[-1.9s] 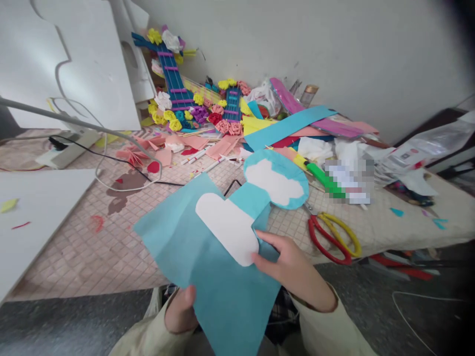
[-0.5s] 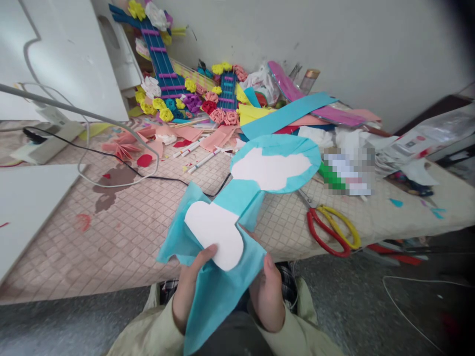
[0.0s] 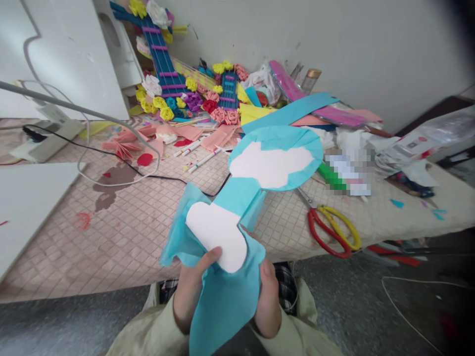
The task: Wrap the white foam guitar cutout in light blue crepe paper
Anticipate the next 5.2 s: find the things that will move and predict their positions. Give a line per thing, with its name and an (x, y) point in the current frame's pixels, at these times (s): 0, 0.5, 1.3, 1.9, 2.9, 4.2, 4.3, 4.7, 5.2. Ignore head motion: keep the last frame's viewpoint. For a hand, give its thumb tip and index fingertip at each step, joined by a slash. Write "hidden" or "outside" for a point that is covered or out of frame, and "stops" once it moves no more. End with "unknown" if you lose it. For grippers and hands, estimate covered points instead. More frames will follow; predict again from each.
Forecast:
white foam guitar cutout with light blue crepe paper: (237, 206) (238, 206) (236, 206) (236, 206) (230, 201) (231, 201) (232, 201) (234, 208) (234, 218)
left hand: (223, 251)/(209, 226) (225, 251)/(209, 224) (222, 249)/(206, 226) (218, 249)/(204, 228) (202, 244)/(196, 229) unknown
right hand: (263, 258)/(238, 230) (266, 267)/(237, 233) (271, 269)/(240, 232) (270, 275)/(239, 236) (270, 240)/(281, 241) (274, 250)/(271, 231) (274, 256)/(285, 229) (284, 252)/(264, 240) (279, 221)/(270, 235)

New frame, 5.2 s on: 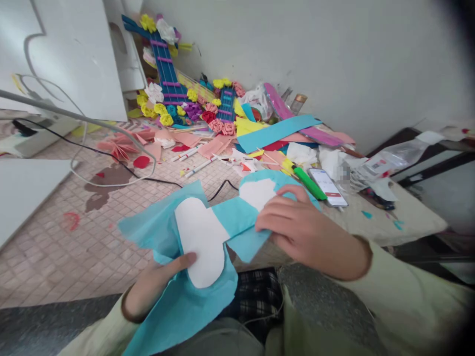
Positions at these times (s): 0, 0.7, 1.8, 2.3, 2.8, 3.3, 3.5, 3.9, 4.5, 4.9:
white foam guitar cutout with light blue crepe paper: (230, 221) (232, 221) (232, 175) (230, 187) (236, 184) (227, 186) (226, 184) (223, 186) (221, 186) (225, 186)
right hand: (269, 224)/(261, 237) (233, 205)/(232, 206) (240, 161)/(239, 161) (237, 169)/(241, 170) (245, 166)/(248, 168) (237, 169)/(238, 173) (235, 174)/(241, 177) (237, 182)/(239, 184) (228, 186)/(228, 175) (308, 222)/(309, 215)

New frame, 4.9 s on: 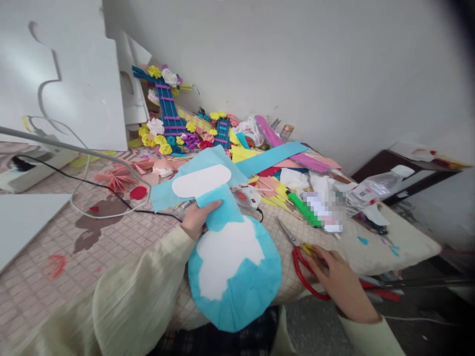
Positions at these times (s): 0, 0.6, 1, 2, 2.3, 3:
white foam guitar cutout with light blue crepe paper: (223, 218) (222, 214) (216, 212) (213, 221) (227, 219) (239, 221)
scissors with red and yellow handles: (306, 259) (326, 282) (295, 343) (291, 317) (291, 301) (302, 290)
left hand: (223, 201)/(218, 196) (222, 199)/(217, 193) (217, 203)/(211, 194) (213, 214)/(208, 203) (231, 209)/(224, 199) (245, 206)/(239, 200)
right hand: (308, 253)/(308, 244) (322, 286)/(321, 278) outside/(281, 300) (271, 315)/(292, 279) (273, 303)/(281, 274) (280, 273)/(282, 288)

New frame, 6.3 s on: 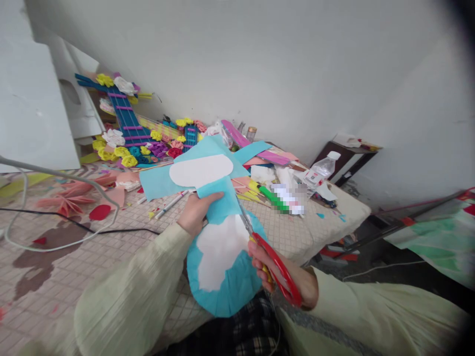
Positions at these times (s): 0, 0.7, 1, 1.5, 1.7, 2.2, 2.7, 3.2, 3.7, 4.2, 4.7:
white foam guitar cutout with light blue crepe paper: (220, 208) (220, 205) (220, 203) (220, 204) (220, 204) (220, 204) (220, 205) (207, 225) stops
scissors with red and yellow handles: (266, 252) (266, 253) (265, 251) (265, 249) (266, 248) (266, 249) (267, 251) (256, 253) stops
left hand: (227, 193)/(223, 186) (225, 191)/(223, 183) (225, 189)/(222, 181) (225, 189)/(222, 181) (225, 189)/(223, 181) (226, 189)/(224, 180) (226, 190)/(223, 182) (211, 208)/(205, 203) stops
right hand: (250, 243)/(252, 260) (247, 244)/(257, 258) (247, 244)/(257, 258) (249, 240)/(259, 260) (249, 240)/(260, 262) (248, 246)/(257, 261) (249, 251)/(254, 260) (239, 255)/(249, 265) (241, 259)/(251, 267) (238, 257)/(249, 266) (237, 258)/(249, 267)

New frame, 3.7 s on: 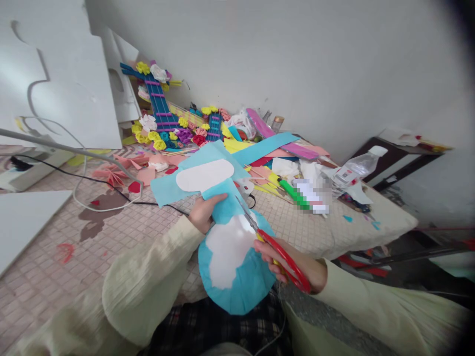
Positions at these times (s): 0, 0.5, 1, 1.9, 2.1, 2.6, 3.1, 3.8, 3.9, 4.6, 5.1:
white foam guitar cutout with light blue crepe paper: (225, 210) (225, 208) (224, 208) (225, 207) (225, 206) (225, 202) stops
left hand: (230, 194)/(225, 190) (230, 193)/(224, 189) (229, 192)/(224, 189) (231, 192)/(226, 186) (231, 191)/(226, 184) (232, 189)/(227, 180) stops
right hand: (255, 243)/(263, 254) (252, 241)/(261, 252) (251, 242)/(262, 253) (260, 233)/(266, 254) (261, 231)/(265, 253) (259, 236)/(265, 253) (260, 241)/(263, 252) (262, 243)/(260, 252) (261, 241)/(259, 251) (257, 241)/(261, 254) (261, 243)/(260, 255)

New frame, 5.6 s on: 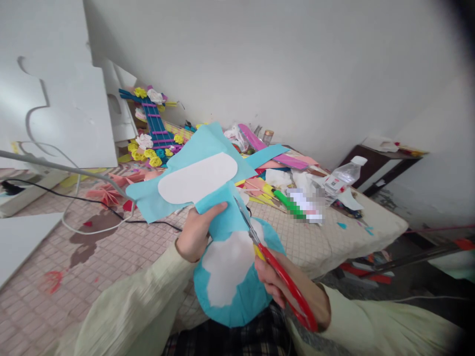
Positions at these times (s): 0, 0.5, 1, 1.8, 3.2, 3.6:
white foam guitar cutout with light blue crepe paper: (223, 215) (223, 215) (222, 214) (221, 212) (222, 212) (214, 207)
scissors with red and yellow handles: (269, 261) (269, 260) (269, 258) (269, 261) hidden (328, 227)
left hand: (228, 202)/(223, 192) (228, 202)/(223, 194) (226, 201)/(223, 193) (228, 203)/(220, 188) (227, 202)/(221, 189) (217, 198)/(211, 191)

